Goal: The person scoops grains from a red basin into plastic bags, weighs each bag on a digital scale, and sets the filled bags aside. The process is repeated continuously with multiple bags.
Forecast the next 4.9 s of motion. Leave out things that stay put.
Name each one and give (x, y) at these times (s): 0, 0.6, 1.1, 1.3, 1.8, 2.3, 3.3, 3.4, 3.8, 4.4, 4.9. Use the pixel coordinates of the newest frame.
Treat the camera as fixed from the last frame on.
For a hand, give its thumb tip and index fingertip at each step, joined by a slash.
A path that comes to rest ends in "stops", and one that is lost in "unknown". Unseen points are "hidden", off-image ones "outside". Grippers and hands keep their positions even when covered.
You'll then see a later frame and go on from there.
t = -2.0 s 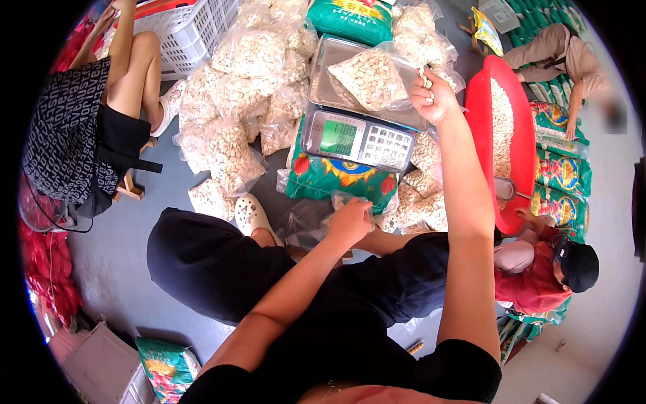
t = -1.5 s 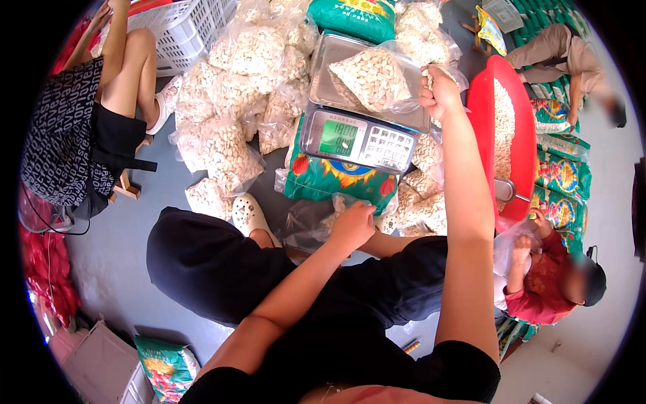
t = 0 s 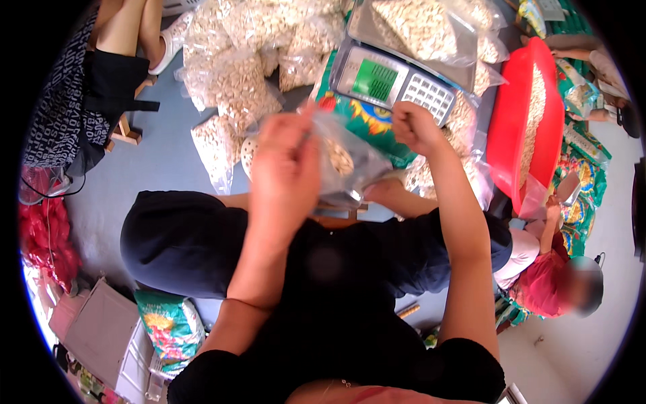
filled clear bag of seeds: (422, 27) (422, 27) (422, 27) (422, 27) (422, 27) (416, 5) (209, 59) (208, 58) (205, 52) stops
nearly empty clear plastic bag: (341, 160) (254, 120) (354, 140) (352, 158) (344, 172) (327, 170) (323, 168) (324, 170) (323, 168) (339, 181) (349, 169)
left hand: (307, 141)/(315, 109) (228, 126)/(224, 96) (342, 139)/(345, 116) (381, 168)/(393, 135) (396, 173)/(400, 146) (390, 169)/(388, 148) (382, 159)/(380, 149) (383, 160)/(381, 150) (377, 161)/(376, 152) (350, 151)/(354, 150) (353, 154)/(351, 151)
right hand: (398, 108)/(403, 121) (291, 176)/(292, 174) (370, 208)/(369, 211) (384, 185)/(376, 180) (469, 39)/(468, 39) outside (215, 40)/(217, 43) (217, 38)/(219, 40) (242, 40)/(230, 34) (480, 210)/(488, 210) (456, 169)/(457, 174)

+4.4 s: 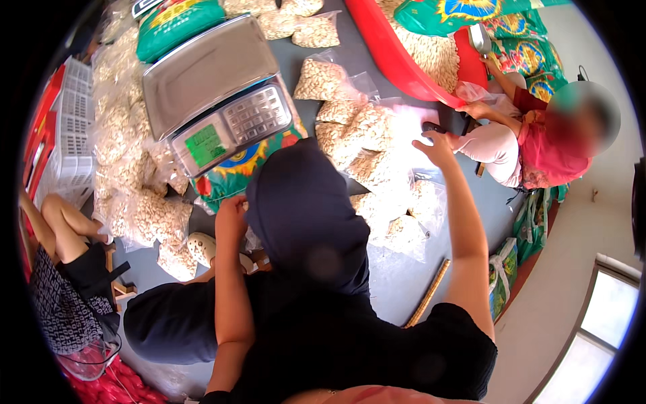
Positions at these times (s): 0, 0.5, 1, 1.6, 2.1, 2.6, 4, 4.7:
filled clear bag of seeds: (376, 128) (371, 129) (372, 128) (275, 44) (198, 72) (197, 72) (204, 66) (192, 75)
nearly empty clear plastic bag: (252, 232) (255, 216) (261, 223) (257, 228) (244, 226) (243, 228) (245, 225) (238, 230)
left hand: (241, 206)/(245, 200) (247, 204)/(248, 200) (254, 200)/(254, 199) (263, 198)/(265, 198) (269, 195)/(269, 196) (273, 195)/(271, 198) (274, 196)/(271, 199) (258, 199)/(259, 193)
right hand: (413, 143)/(424, 135) (367, 124)/(377, 125) (393, 115)/(395, 120) outside (244, 49)/(254, 40) (233, 31)/(229, 27) (209, 26)/(217, 24) (241, 56)/(239, 71)

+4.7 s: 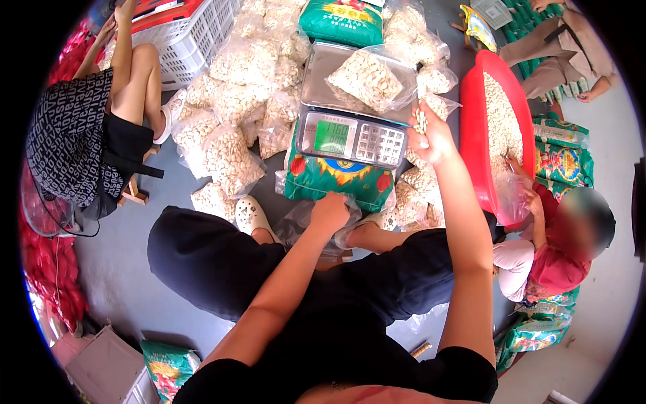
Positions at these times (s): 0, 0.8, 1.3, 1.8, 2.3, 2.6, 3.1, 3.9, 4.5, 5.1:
filled clear bag of seeds: (367, 81) (367, 81) (367, 81) (367, 81) (362, 79) (345, 65) (202, 68) hidden hidden hidden
filled clear bag of seeds: hidden hidden hidden hidden hidden hidden hidden hidden (427, 241) (453, 156)
nearly empty clear plastic bag: (306, 220) (304, 221) (311, 216) (306, 216) (307, 219) (304, 221) (304, 220) (334, 221) (318, 228) (325, 227)
left hand: (342, 206)/(343, 203) (346, 204)/(345, 202) (354, 212)/(359, 195) (344, 210)/(346, 200) (350, 215)/(350, 213) (348, 214)/(348, 213) (349, 212)/(351, 212) (336, 208)/(334, 208) (326, 207)/(324, 203) (346, 214)/(339, 213)
right hand: (422, 103)/(414, 111) (413, 89)/(406, 96) (329, 193)/(325, 199) (407, 111)/(411, 111) (385, 69)/(393, 76) (370, 28)/(383, 37) (209, 29)/(218, 26) (439, 115)/(445, 112) (434, 242)/(454, 240) (483, 156)/(478, 151)

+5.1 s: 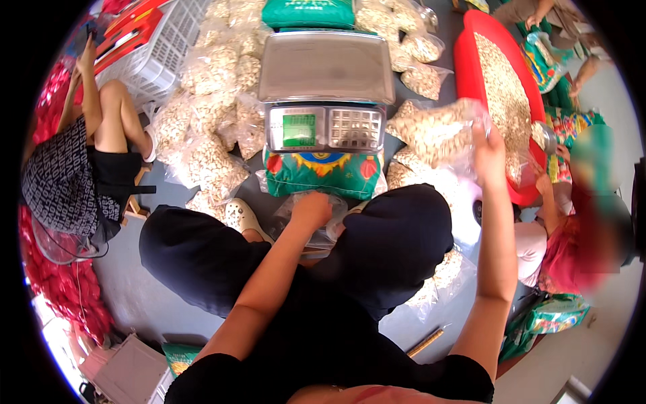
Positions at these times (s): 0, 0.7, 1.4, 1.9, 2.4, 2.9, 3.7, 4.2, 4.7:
filled clear bag of seeds: (436, 132) (315, 64) (315, 64) (312, 64) (315, 67) (320, 65) (320, 65) (319, 65) (274, 36)
nearly empty clear plastic bag: (311, 222) (291, 215) (291, 216) (296, 214) (295, 215) (290, 217) (280, 212) (289, 219) (293, 218)
left hand: (331, 207)/(324, 206) (334, 204)/(327, 206) (338, 207)/(332, 207) (342, 208)/(338, 209) (342, 209)/(337, 211) (334, 206)/(330, 207) (317, 198)/(315, 173) (335, 207)/(333, 203) (335, 203)/(334, 205)
right hand: (474, 127)/(469, 122) (366, 26)/(383, 19) (358, 59)/(357, 50) (338, 70)/(332, 70) (324, 60)/(336, 48) (350, 39)/(348, 42) (333, 188)/(340, 190) (323, 57)/(354, 67) outside

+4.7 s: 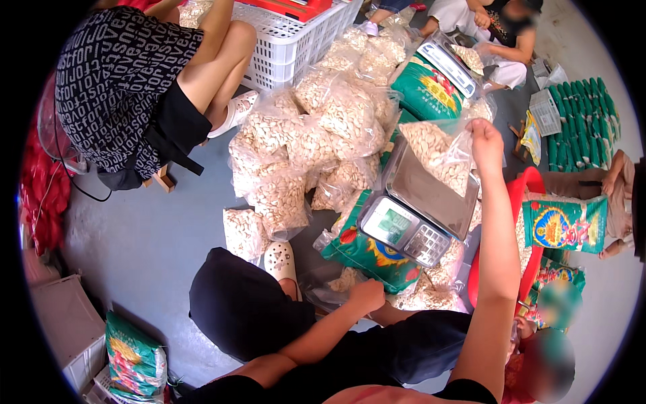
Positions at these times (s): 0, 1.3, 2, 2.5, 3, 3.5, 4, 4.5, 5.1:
filled clear bag of seeds: (440, 151) hidden hidden (304, 116) stops
filled clear bag of seeds: hidden hidden (436, 297) (481, 261) (443, 180) (449, 190) (433, 179) (436, 177) (441, 180)
nearly empty clear plastic bag: (335, 287) (359, 298) (351, 297) (346, 296) (339, 289) (337, 287) (340, 291) (337, 288) (335, 287)
left hand: (381, 293)/(377, 293) (376, 291)/(370, 285) (358, 289)/(356, 282) (370, 294)/(361, 288) (379, 296)/(371, 291) (379, 301)/(371, 296) (374, 296)/(363, 293) (372, 294)/(361, 292) (368, 285)/(371, 274)
right hand: (475, 121)/(468, 129) (491, 282)/(495, 278) (439, 306)/(439, 304) (503, 259)/(501, 256) (469, 180)/(466, 182) (461, 198)/(463, 198) (439, 175)/(443, 168) (441, 164)/(450, 156) (474, 192)/(467, 193)

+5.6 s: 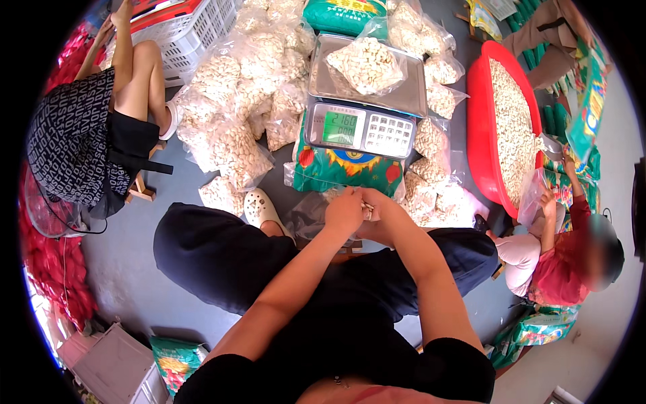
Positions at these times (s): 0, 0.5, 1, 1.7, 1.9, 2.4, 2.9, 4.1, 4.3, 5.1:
left hand: (357, 208)/(359, 194) (347, 199)/(348, 188) (349, 199)/(350, 190) (349, 198)/(349, 191) (351, 200)/(351, 193) (356, 202)/(355, 189) (359, 211)/(357, 191) (352, 205)/(357, 199) (352, 204)/(356, 199) (345, 200)/(349, 192)
right hand: (348, 193)/(346, 199) (358, 166)/(357, 164) (363, 84)/(356, 54) (366, 61)/(373, 55) (377, 61)/(384, 58) (382, 114)/(388, 106) (348, 214)/(347, 212) (364, 87)/(358, 53) (372, 78)/(359, 62) (377, 143)/(377, 136)

